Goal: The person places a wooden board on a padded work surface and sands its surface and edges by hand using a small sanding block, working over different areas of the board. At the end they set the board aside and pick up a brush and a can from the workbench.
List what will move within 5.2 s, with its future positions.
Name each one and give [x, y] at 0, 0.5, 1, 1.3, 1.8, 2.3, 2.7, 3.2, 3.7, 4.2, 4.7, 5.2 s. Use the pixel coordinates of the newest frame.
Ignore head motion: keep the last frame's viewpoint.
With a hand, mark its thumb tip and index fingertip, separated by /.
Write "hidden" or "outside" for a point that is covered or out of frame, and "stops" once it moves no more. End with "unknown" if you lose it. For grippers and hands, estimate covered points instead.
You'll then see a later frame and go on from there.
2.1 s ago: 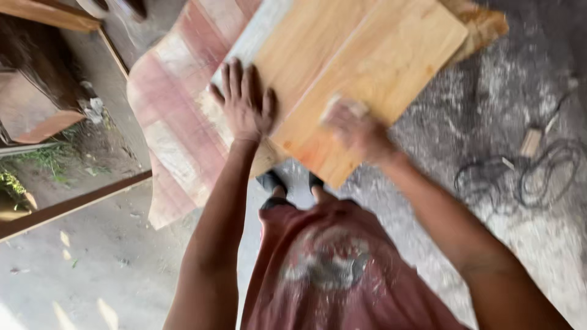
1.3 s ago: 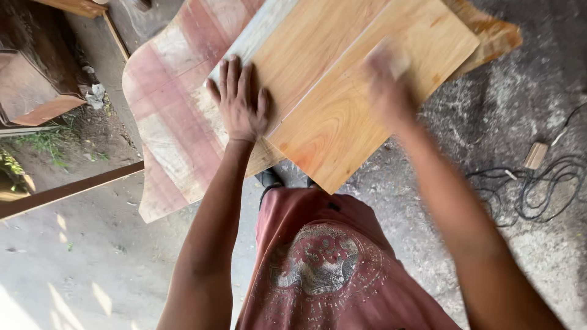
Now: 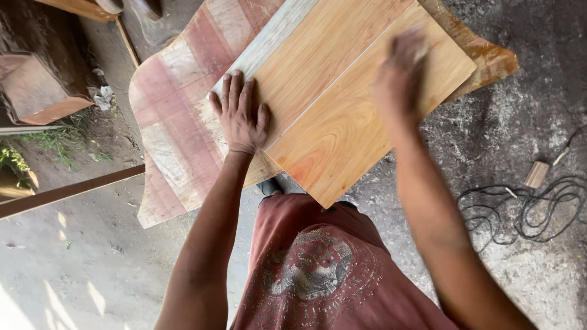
light wooden board with a pale gray edge strip: [336, 75] [336, 75] [336, 75] [336, 75] [336, 75] [336, 75] [336, 75] [336, 75] [336, 75] [336, 75] [330, 94] [325, 94]
folded piece of sandpaper: [412, 46] [367, 79] [421, 13] [434, 20] [367, 94] [445, 33] [400, 66] [399, 67] [461, 48] [361, 177] [317, 197] [410, 153]
right hand: [391, 64]/[398, 44] [360, 89]/[349, 74] [393, 38]/[401, 10] [395, 44]/[403, 16] [372, 92]/[369, 73] [412, 63]/[408, 42] [379, 84]/[387, 62] [378, 86]/[386, 63] [438, 56]/[450, 27] [360, 184]/[351, 167] [303, 215]/[303, 199] [374, 157]/[379, 141]

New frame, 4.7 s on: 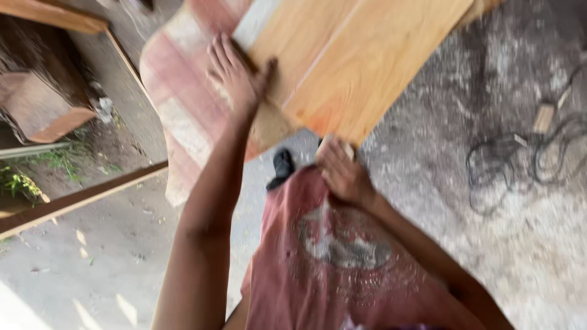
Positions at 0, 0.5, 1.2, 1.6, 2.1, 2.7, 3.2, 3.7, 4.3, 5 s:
folded piece of sandpaper: [336, 149] [422, 86] [338, 146] [277, 99] [274, 116] [275, 45] [267, 109] [262, 74] outside [261, 84]
left hand: [272, 61]/[232, 34] [273, 114]/[244, 113] [327, 140]/[340, 129] [290, 100]/[285, 78] [283, 125]/[286, 103] [279, 73]/[276, 44] [272, 118]/[271, 90] [271, 75]/[265, 48] outside [269, 102]/[268, 82]
right hand: [325, 171]/[323, 154] [386, 100]/[390, 81] [345, 128]/[341, 100] [331, 52]/[352, 7] [335, 58]/[355, 15] [342, 60]/[359, 18] [341, 63]/[362, 18] [342, 65]/[361, 21] stops

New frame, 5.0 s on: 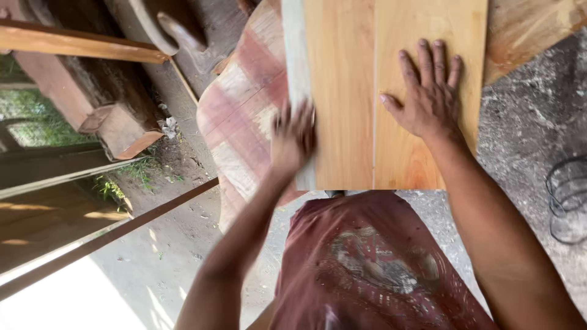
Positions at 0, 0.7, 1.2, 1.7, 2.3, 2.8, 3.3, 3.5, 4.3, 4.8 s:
folded piece of sandpaper: [301, 116] [328, 123] [347, 170] [350, 163] [339, 8] [352, 12] [366, 64] [330, 166] [391, 177] [452, 167]
left hand: [308, 133]/[307, 113] [330, 136]/[337, 108] [343, 170]/[352, 152] [345, 166]/[358, 147] [347, 35]/[348, 14] [362, 37]/[357, 8] [371, 82]/[374, 54] [327, 182]/[329, 166] [362, 187]/[349, 174] [318, 153]/[290, 162]
right hand: [383, 98]/[403, 52] [386, 94]/[408, 52] [384, 94]/[407, 53] [394, 87]/[406, 54] [401, 83]/[407, 51] [399, 87]/[405, 54] [402, 83]/[408, 52] [399, 74]/[407, 41] [391, 179]/[386, 179] [448, 172]/[444, 148]

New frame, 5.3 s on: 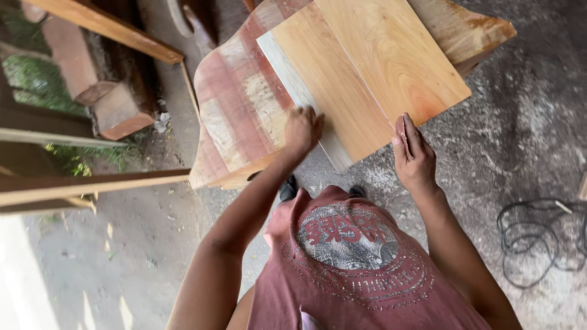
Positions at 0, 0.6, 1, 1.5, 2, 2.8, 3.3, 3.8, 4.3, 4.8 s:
folded piece of sandpaper: [404, 136] [334, 80] [370, 142] [375, 155] [370, 143] [331, 78] [373, 122] [399, 150] [357, 68] [333, 28]
left hand: [322, 116]/[311, 115] [294, 81]/[282, 63] [291, 83]/[280, 65] [288, 81]/[276, 63] [291, 84]/[278, 67] [286, 86]/[275, 70] [288, 83]/[277, 61] stops
right hand: [397, 135]/[405, 115] [312, 96]/[319, 75] [357, 159]/[352, 142] [360, 169]/[353, 150] [354, 154]/[346, 135] [315, 97]/[313, 78] [350, 135]/[354, 117] [371, 157]/[372, 140] [343, 91]/[336, 71] [320, 49]/[317, 32]

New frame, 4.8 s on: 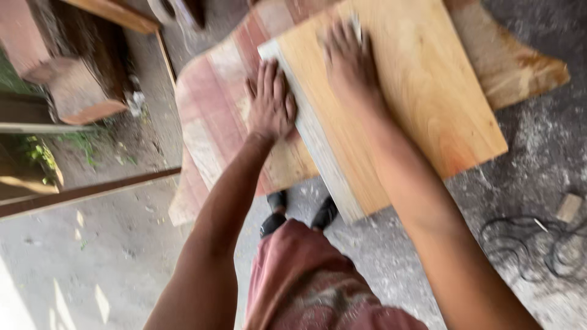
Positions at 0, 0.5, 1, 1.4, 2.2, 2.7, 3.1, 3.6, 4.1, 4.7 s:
folded piece of sandpaper: [349, 33] [345, 14] [364, 104] [381, 209] [404, 100] [379, 62] [427, 148] [435, 143] [440, 148] [451, 143]
left hand: [290, 97]/[279, 69] [296, 97]/[284, 70] [296, 101]/[284, 75] [292, 91]/[283, 71] [329, 96]/[308, 78] [337, 85]/[310, 61] [337, 87]/[312, 62] [341, 88]/[312, 63] [340, 88]/[309, 65] [339, 81]/[307, 56]
right hand: [330, 56]/[329, 35] [324, 36]/[327, 13] [345, 132]/[340, 108] [358, 221]/[357, 204] [377, 107]/[389, 87] [358, 80]/[358, 59] [398, 170]/[403, 143] [416, 158]/[413, 138] [420, 162]/[420, 142] [416, 145]/[427, 125]

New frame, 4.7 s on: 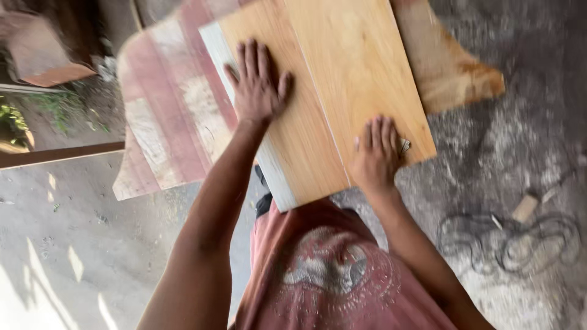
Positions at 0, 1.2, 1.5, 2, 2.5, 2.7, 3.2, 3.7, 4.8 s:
folded piece of sandpaper: [393, 141] [395, 114] [397, 101] outside outside [393, 36] outside outside [380, 157]
left hand: [286, 69]/[256, 39] [289, 77]/[259, 48] [290, 77]/[258, 46] [290, 76]/[260, 47] [296, 79]/[266, 49] [296, 79]/[266, 50] [296, 73]/[264, 44] [297, 76]/[267, 47] [288, 79]/[258, 50]
right hand: [360, 140]/[372, 120] [369, 127]/[375, 107] [377, 119]/[379, 93] [356, 20]/outside [373, 11]/outside [368, 47]/[374, 26] outside [321, 10]/outside [357, 170]/[358, 150]

